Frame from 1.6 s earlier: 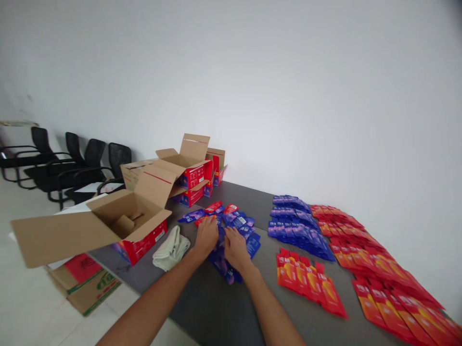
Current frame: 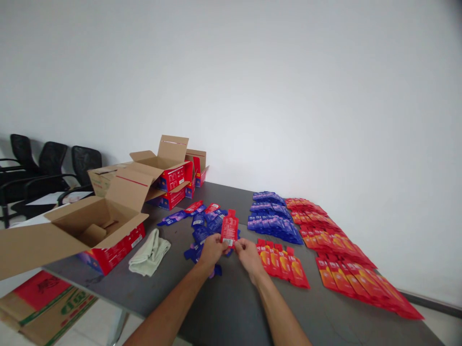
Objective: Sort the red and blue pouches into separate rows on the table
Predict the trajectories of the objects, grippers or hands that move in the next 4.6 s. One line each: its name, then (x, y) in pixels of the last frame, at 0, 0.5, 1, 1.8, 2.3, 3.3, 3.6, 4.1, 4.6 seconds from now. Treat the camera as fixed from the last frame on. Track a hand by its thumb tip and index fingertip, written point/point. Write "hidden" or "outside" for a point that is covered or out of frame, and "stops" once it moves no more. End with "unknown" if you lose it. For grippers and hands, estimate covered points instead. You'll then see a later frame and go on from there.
red spouted pouch: (230, 229) (236, 233) (246, 232) (256, 252) stops
left hand: (231, 243)/(230, 242) (237, 237)/(238, 237) (246, 231)/(248, 228) (253, 250)/(253, 242) unknown
right hand: (236, 241)/(234, 249) (241, 240)/(244, 252) (248, 240)/(246, 233) (266, 248)/(265, 243) (265, 261)/(259, 250) (251, 247)/(246, 239) (227, 233)/(222, 226) (210, 224)/(208, 212) (211, 223)/(208, 219)

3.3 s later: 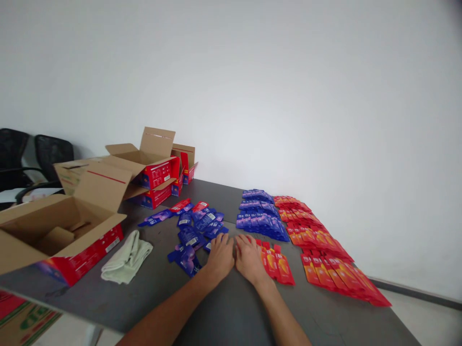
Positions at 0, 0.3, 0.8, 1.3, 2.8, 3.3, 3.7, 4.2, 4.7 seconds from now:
red spouted pouch: (199, 207) (199, 207) (199, 207) (200, 205) (198, 213) (213, 219) (221, 236) (234, 267) (234, 265)
red spouted pouch: (180, 206) (180, 206) (180, 206) (180, 206) (179, 202) (203, 206) (226, 223) (232, 234) (229, 234)
left hand: (230, 249)/(235, 240) (207, 231)/(211, 226) (195, 210)/(196, 212) (197, 208)/(198, 206) (179, 206)/(180, 207) (203, 218)/(203, 214) (233, 235)/(232, 227) (241, 249)/(241, 237) (236, 238)/(234, 231)
right hand: (239, 246)/(234, 238) (215, 233)/(209, 226) (197, 224)/(195, 211) (198, 223)/(195, 218) (200, 214)/(199, 210) (215, 221)/(221, 211) unknown

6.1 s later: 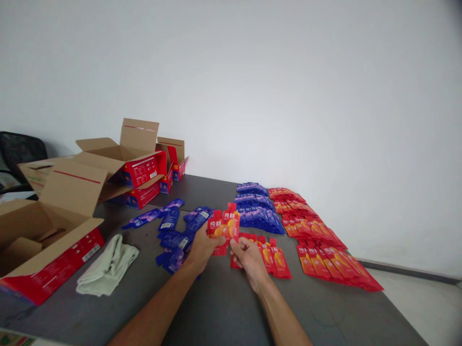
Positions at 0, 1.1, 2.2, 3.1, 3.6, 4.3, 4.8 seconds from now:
red spouted pouch: (231, 224) (268, 255) (221, 256) (234, 247) (232, 233) (225, 257) (258, 253)
red spouted pouch: (217, 232) (236, 250) (222, 234) (227, 242) (226, 233) (225, 232) (240, 246)
left hand: (227, 239)/(221, 224) (239, 249)/(238, 241) (227, 232)/(223, 239) (233, 243)/(234, 248) (234, 249)/(231, 242) (229, 238)/(226, 238) (239, 246)/(234, 236)
right hand: (234, 240)/(235, 252) (273, 253)/(272, 247) (229, 240)/(229, 246) (238, 237)/(236, 250) (234, 244)/(233, 254) (234, 243)/(232, 252) (265, 238)/(259, 237)

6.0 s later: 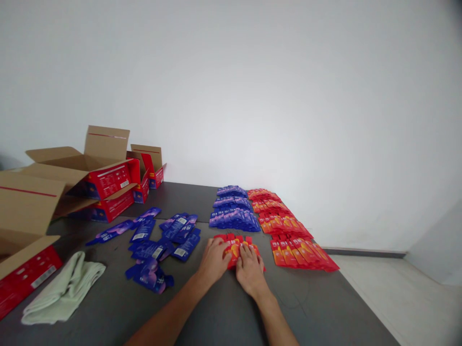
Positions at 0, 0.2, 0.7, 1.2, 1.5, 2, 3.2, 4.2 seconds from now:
row of overlapping red pouches: (238, 250) (236, 250) (233, 251) (234, 257) (240, 264) (257, 291) (344, 320) (359, 329)
left hand: (230, 256)/(232, 247) (231, 267)/(233, 246) (231, 268)/(234, 248) (232, 272)/(236, 251) (235, 280)/(239, 258) (249, 306)/(252, 279) (332, 334)/(323, 302) (306, 306)/(297, 271)
right hand: (241, 258)/(240, 247) (238, 259)/(238, 246) (235, 260)/(237, 247) (235, 263)/(238, 250) (239, 272)/(242, 257) (253, 297)/(253, 276) (337, 334)/(326, 301) (312, 296)/(307, 269)

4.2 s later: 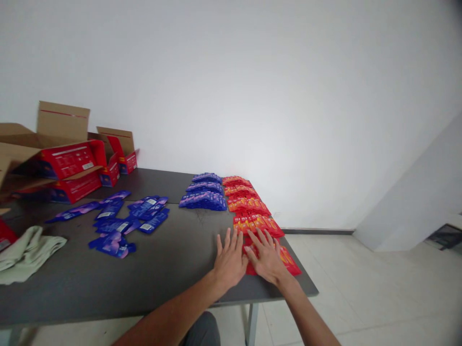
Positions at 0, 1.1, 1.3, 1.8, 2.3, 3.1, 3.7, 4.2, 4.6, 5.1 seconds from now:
row of overlapping red pouches: (264, 259) (222, 230) stops
blue spouted pouch: (154, 221) (155, 212) (168, 210) (176, 218) (173, 219) (181, 222) (184, 221) (176, 225) (176, 225) (185, 224)
blue spouted pouch: hidden (153, 208) (153, 208) (153, 208) (153, 208) (153, 208) (156, 205) (180, 212) (180, 211) (170, 218)
left hand: (244, 256)/(242, 233) (156, 219)/(161, 215) (164, 214)/(168, 213) (172, 214)/(173, 214) (172, 215)/(173, 215) (161, 215)/(165, 216) (151, 210)/(154, 213) (165, 213)/(166, 211) (174, 223)/(179, 208) (168, 209)/(169, 215)
right hand: (248, 248)/(250, 231) (174, 221)/(176, 212) (178, 219)/(179, 212) (176, 217)/(179, 222) (174, 219)/(178, 226) (180, 230)/(178, 220) (186, 227)/(181, 221) (180, 212)/(182, 210) (179, 210)/(176, 214) (188, 223)/(188, 219)

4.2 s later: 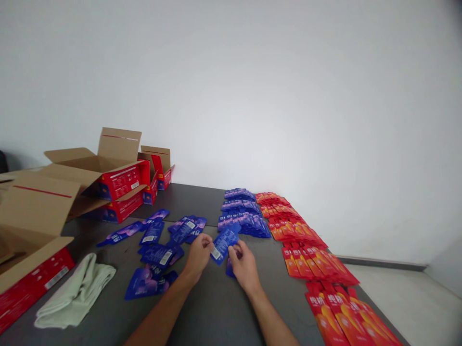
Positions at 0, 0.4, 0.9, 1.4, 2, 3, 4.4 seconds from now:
blue spouted pouch: (225, 242) (228, 243) (216, 250) (222, 256) (224, 258) (221, 259) (221, 265)
blue spouted pouch: (161, 255) (161, 255) (161, 255) (161, 255) (161, 255) (160, 256) (214, 247)
left hand: (212, 245)/(213, 242) (227, 261)/(230, 241) (217, 241)/(216, 247) (218, 252)/(219, 254) (223, 278)/(229, 263) (193, 250)/(192, 240) (207, 230)/(208, 237)
right hand: (232, 247)/(231, 243) (234, 246)/(227, 249) (239, 259)/(236, 252) (233, 276)/(232, 251) (232, 281)/(232, 254) (228, 265)/(229, 248) (227, 251)/(224, 253)

